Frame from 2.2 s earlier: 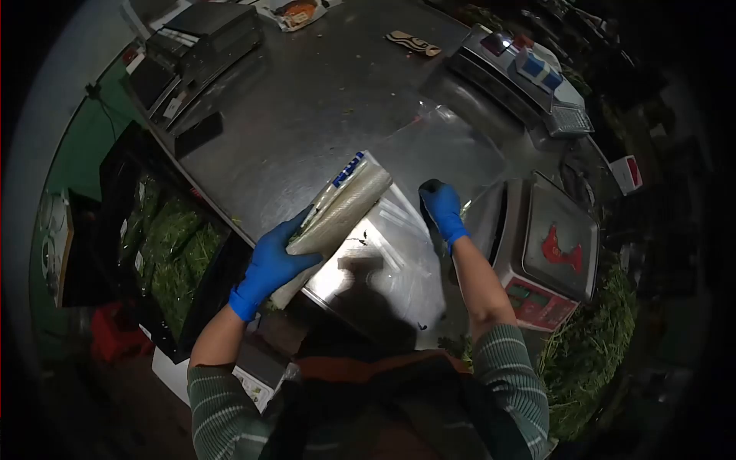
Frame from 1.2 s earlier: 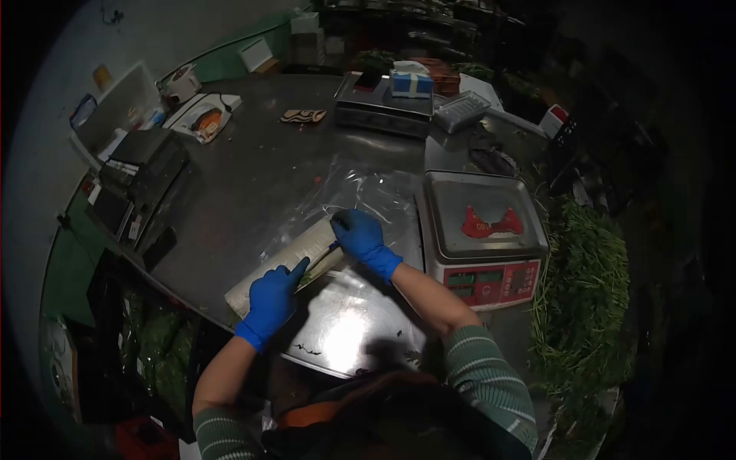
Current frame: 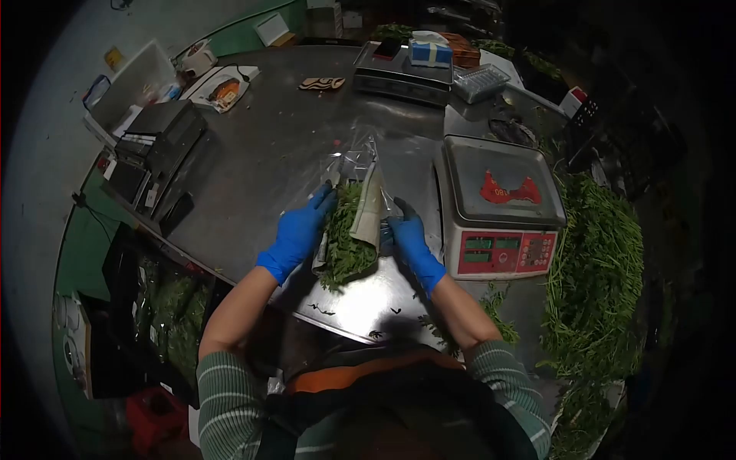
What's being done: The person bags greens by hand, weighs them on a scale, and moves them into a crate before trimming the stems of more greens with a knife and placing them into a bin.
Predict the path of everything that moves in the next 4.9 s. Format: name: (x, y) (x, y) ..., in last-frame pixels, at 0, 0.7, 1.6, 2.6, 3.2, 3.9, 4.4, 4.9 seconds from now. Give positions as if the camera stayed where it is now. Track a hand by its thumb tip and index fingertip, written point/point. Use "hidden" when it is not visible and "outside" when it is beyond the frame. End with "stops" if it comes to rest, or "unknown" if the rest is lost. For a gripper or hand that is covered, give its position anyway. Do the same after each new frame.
white printed woven sack sheet: (363, 213) (343, 227) (517, 54) (508, 151) stops
bunch of leafy greens: (346, 233) (352, 195) (371, 201) (357, 219) (354, 218) stops
clear plastic bag: (351, 190) (351, 214) (362, 216) (358, 221) (353, 220) stops
left hand: (315, 220)/(332, 194) (301, 175)/(329, 157) (331, 186)/(368, 168) (341, 289)/(363, 277) (344, 291)/(357, 279) stops
right hand: (388, 217)/(393, 199) (393, 176)/(384, 144) (563, 135)/(562, 112) (372, 297)/(373, 298) (396, 319)/(395, 309) (380, 338)/(379, 332) (374, 296)/(364, 288) (365, 300)/(370, 297)

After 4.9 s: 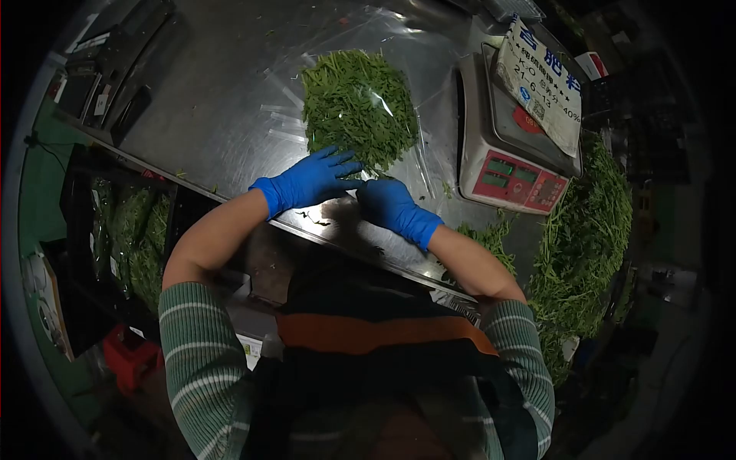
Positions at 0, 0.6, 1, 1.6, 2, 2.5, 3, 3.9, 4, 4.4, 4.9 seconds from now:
bunch of leafy greens: (359, 110) (355, 108) (353, 105) (312, 116) (284, 144) (200, 180) (269, 146) (342, 175) (338, 169) (339, 162) (337, 162)
clear plastic bag: (359, 114) (355, 110) (353, 107) (312, 116) (284, 144) (200, 180) (269, 146) (341, 178) (337, 174) (338, 168) (336, 168)
left hand: (340, 194)/(360, 183) (325, 166)/(337, 149) (316, 128)/(311, 147) (294, 129)/(294, 101) (240, 163)/(254, 138) (170, 197)/(187, 181) (225, 151)/(252, 138) (294, 183)/(257, 132) (355, 263)/(359, 203) (351, 253)/(366, 217) (349, 270)/(358, 226)
right hand: (366, 209)/(371, 206) (413, 179)/(392, 167) (408, 111)/(419, 110) (389, 74)/(398, 47) (340, 145)/(339, 122) (242, 147)/(236, 148) (334, 147)/(335, 133) (401, 237)/(395, 221) (393, 240)/(389, 216) (374, 211)/(379, 199) (368, 205)/(380, 197)

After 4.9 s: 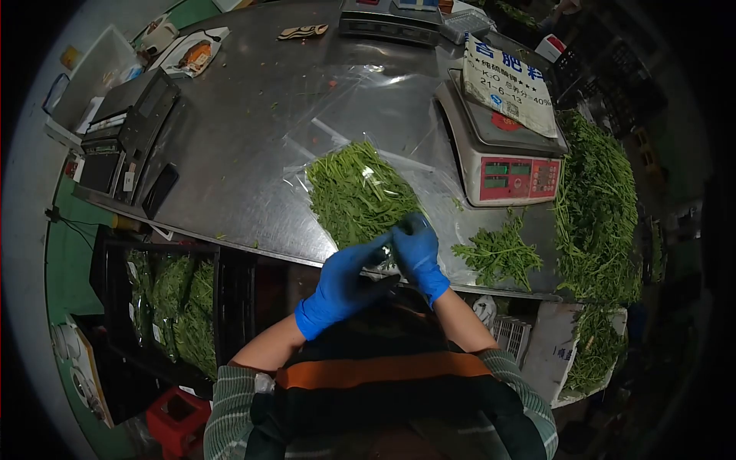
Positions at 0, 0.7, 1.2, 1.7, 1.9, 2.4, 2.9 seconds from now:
bunch of leafy greens: (360, 195) (369, 204) (374, 195) (409, 183) (402, 220) (403, 218) (387, 182)
clear plastic bag: (360, 200) (371, 206) (377, 199) (407, 192) (402, 220) (403, 220) (387, 185)
left hand: (389, 274)/(389, 234) (432, 207)/(440, 196) (442, 207)/(441, 204) (319, 108)/(324, 99) (312, 142)/(316, 131) (331, 173)/(343, 159) (304, 162)/(321, 151)
right hand: (393, 229)/(402, 221) (518, 325)/(530, 319) (370, 275)/(371, 267) (518, 159)/(507, 148) (499, 151)/(490, 139) (458, 209)/(487, 139) (446, 166)/(438, 168)

